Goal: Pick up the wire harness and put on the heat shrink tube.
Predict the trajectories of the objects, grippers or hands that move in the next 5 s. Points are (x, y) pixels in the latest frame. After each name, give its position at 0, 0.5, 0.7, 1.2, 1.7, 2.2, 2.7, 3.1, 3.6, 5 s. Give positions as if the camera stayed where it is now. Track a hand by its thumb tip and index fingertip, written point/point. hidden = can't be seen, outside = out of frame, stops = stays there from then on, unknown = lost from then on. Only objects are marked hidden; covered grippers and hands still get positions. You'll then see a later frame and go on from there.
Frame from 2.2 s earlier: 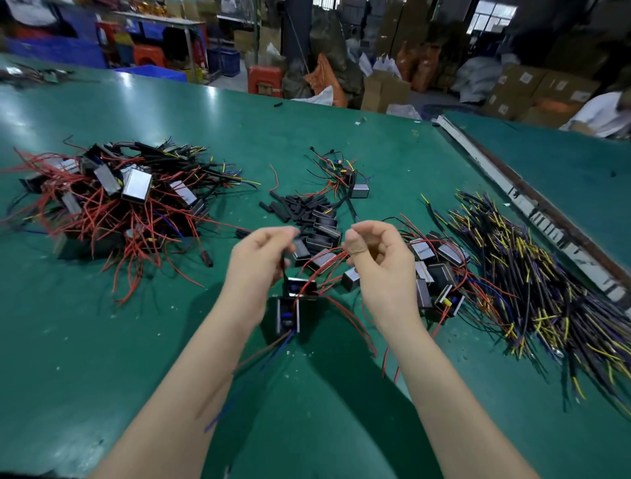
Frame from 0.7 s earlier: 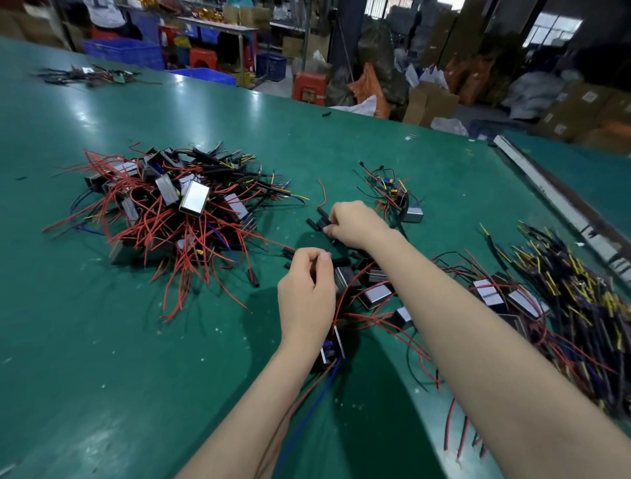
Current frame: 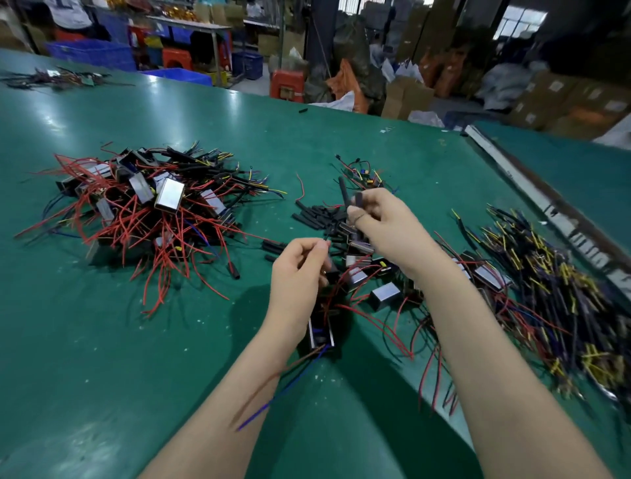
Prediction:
black driver module with red, brown and blue wires: (320, 329) (336, 343) (336, 344) (338, 349) (336, 346) (334, 345) (332, 349) (331, 353) (334, 352) (343, 336)
black heat shrink tube: (344, 192) (439, 211) (422, 217) (377, 242) (394, 237) (389, 237) (385, 244) (355, 271) (355, 264) (359, 278)
black heat shrink tube: (358, 201) (426, 242) (416, 248) (383, 254) (406, 246) (406, 244) (408, 246) (387, 254) (372, 288) (400, 301)
left hand: (322, 243)/(329, 248) (353, 256)/(360, 259) (357, 260)/(362, 259) (359, 266)/(370, 264) (354, 262)/(361, 261) (348, 260)/(355, 262) (356, 266)/(363, 270) (367, 291)/(347, 237) (354, 273)/(363, 280) (361, 292)/(355, 280)
right hand: (345, 207)/(345, 204) (425, 231)/(458, 188) (413, 235)/(431, 195) (378, 245)/(386, 224) (405, 234)/(415, 223) (401, 230)/(413, 221) (396, 236)/(405, 224) (372, 251)/(379, 238) (368, 254)/(360, 247) (375, 258)/(372, 266)

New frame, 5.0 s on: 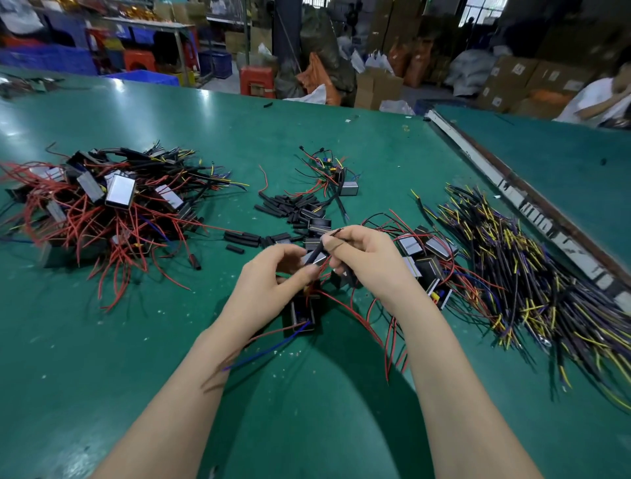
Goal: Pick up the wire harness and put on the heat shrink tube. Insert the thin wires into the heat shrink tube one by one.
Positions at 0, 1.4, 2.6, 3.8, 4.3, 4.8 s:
black driver module with red, brown and blue wires: (301, 313) (293, 325) (294, 307) (324, 320) stops
black heat shrink tube: (312, 257) (304, 266) (285, 253) hidden hidden hidden
black heat shrink tube: (350, 275) (373, 237) (312, 252) (342, 282) stops
black cable with yellow and blue wires: hidden hidden hidden hidden (520, 258) (524, 203)
left hand: (315, 270)/(309, 260) (324, 273)/(328, 269) (308, 262)/(299, 238) (333, 279)/(339, 269) stops
right hand: (324, 236)/(322, 244) (393, 198)/(380, 199) (316, 231)/(316, 231) (484, 234)/(472, 225) (516, 267)/(512, 263) (511, 199)/(511, 198)

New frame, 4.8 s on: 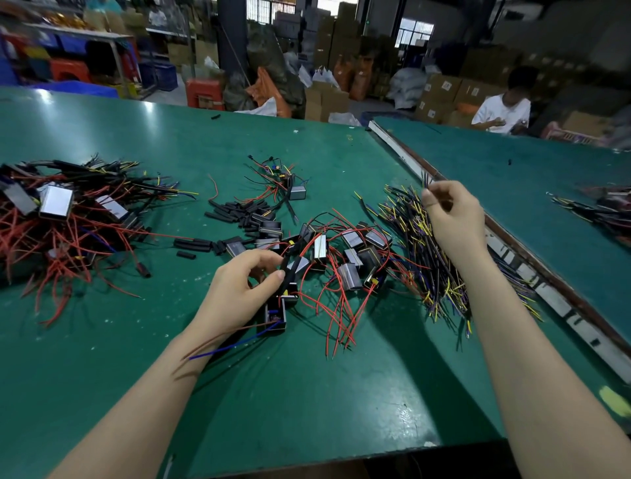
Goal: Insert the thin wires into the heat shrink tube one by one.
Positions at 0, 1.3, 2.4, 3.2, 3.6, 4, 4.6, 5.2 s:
black driver module with red, brown and blue wires: (275, 312) (268, 322) (265, 316) (263, 315) (264, 315) (264, 315) (264, 318) (262, 321)
black heat shrink tube: (289, 274) (270, 281) (259, 286) (257, 278) (255, 277) (255, 278) (254, 279) (247, 282)
black cable with yellow and blue wires: (436, 195) (328, 207) (327, 209) (322, 211) (320, 215) (317, 214) stops
left hand: (281, 274)/(283, 265) (270, 255)/(272, 260) (269, 250)/(271, 241) (259, 241)/(265, 239) (258, 239)/(265, 233) (260, 238)/(269, 233) (258, 239)/(263, 237) (251, 237)/(258, 241)
right hand: (426, 192)/(426, 191) (306, 215)/(302, 218) (310, 210)/(307, 214) (274, 235)/(275, 242) (274, 229)/(273, 236) (271, 231)/(270, 240) (273, 230)/(272, 237) (265, 234)/(267, 242)

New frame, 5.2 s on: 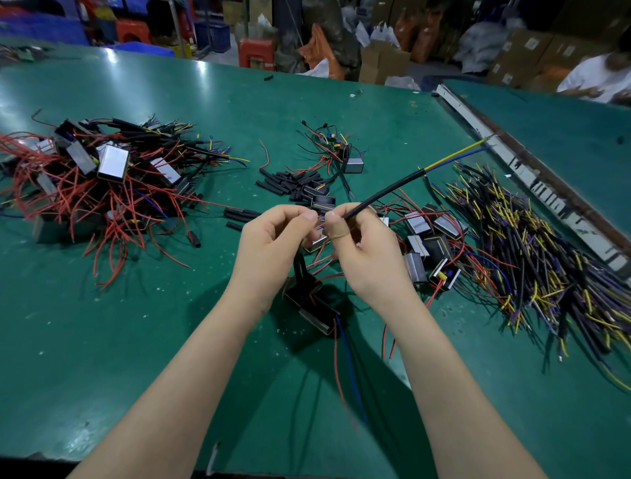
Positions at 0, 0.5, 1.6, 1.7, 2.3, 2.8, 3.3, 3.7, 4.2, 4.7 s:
black driver module with red, brown and blue wires: (317, 310) (318, 311) (318, 313) (317, 312) (315, 310) (314, 310) (314, 313) (307, 309) (312, 312) (293, 317)
black heat shrink tube: (302, 265) hidden hidden hidden (311, 265) (311, 264) (308, 264) (306, 265) (315, 267) hidden
black cable with yellow and blue wires: (388, 190) (394, 189) (391, 197) (390, 198) (385, 204) (386, 206) (392, 196) (391, 192) (378, 208) (383, 190)
left hand: (310, 214)/(318, 220) (324, 224)/(318, 202) (326, 228)/(328, 218) (325, 227)/(327, 218) (322, 229)/(325, 220) (322, 229)/(330, 202) (328, 222)/(338, 213) (320, 218)/(328, 216) (324, 222)/(328, 221) (305, 230)/(312, 232)
right hand: (326, 212)/(328, 222) (332, 210)/(334, 219) (340, 209)/(337, 230) (340, 210)/(338, 230) (334, 215)/(333, 234) (335, 210)/(336, 233) (336, 209)/(327, 219) (333, 207)/(332, 218) (324, 212)/(323, 238) (328, 217)/(337, 215)

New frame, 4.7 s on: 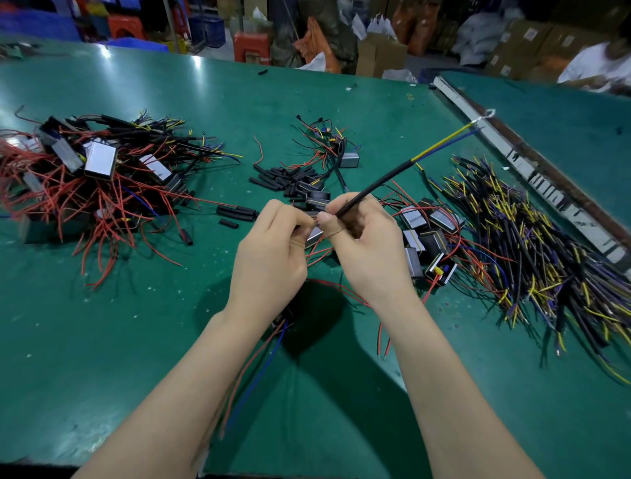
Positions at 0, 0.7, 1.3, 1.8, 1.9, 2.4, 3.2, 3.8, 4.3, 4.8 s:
black driver module with red, brown and blue wires: (286, 316) (268, 324) (262, 325) (264, 333) (264, 332) (275, 324) (281, 315) (276, 311) (280, 316) (279, 318)
black cable with yellow and blue wires: (377, 185) (362, 197) (359, 194) (346, 195) (341, 205) (375, 198) (372, 194) (376, 197) (371, 200) (382, 194)
left hand: (297, 227)/(304, 229) (313, 231)/(317, 228) (318, 230)/(321, 230) (308, 245)/(315, 244) (306, 240)/(315, 235) (302, 217)/(311, 215) (305, 217)/(315, 212) (306, 211)/(314, 214) (299, 212)/(304, 220) (296, 207)/(303, 208)
right hand: (321, 213)/(329, 211) (318, 216)/(321, 209) (322, 214)/(329, 212) (315, 227)/(325, 222) (311, 229)/(318, 223) (315, 215)/(334, 207) (318, 219)/(341, 203) (321, 222)/(340, 200) (310, 221)/(326, 195) (320, 217)/(342, 196)

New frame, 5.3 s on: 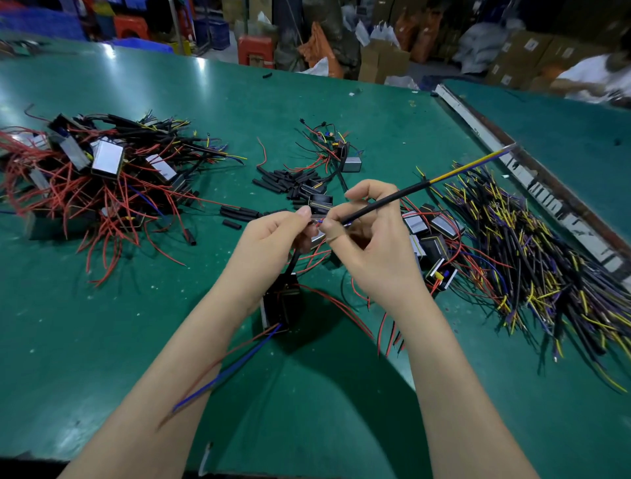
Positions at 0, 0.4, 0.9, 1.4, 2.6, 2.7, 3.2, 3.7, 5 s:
black driver module with red, brown and blue wires: (279, 308) (280, 311) (280, 312) (280, 309) (269, 320) (266, 325) (272, 322) (268, 331) (275, 315)
black heat shrink tube: (293, 262) (294, 263) (295, 263) hidden (292, 270) (293, 270) (296, 271) (301, 279) (293, 267)
black cable with yellow and blue wires: (386, 200) (378, 207) (379, 202) (393, 195) (381, 203) (381, 205) (373, 183) (363, 173) (370, 185)
left hand: (306, 207)/(319, 239) (315, 212)/(325, 233) (312, 212)/(322, 222) (313, 211)/(320, 214) (312, 222)/(317, 230) (314, 228)/(320, 237) (305, 214)/(316, 223) (315, 224)/(321, 236) (309, 223)/(310, 224)
right hand: (324, 220)/(346, 198) (324, 224)/(336, 199) (320, 221)/(335, 195) (328, 218)/(354, 195) (324, 221)/(335, 213) (325, 223)/(337, 215) (333, 215)/(346, 200) (330, 218)/(335, 215) (333, 230)/(336, 238)

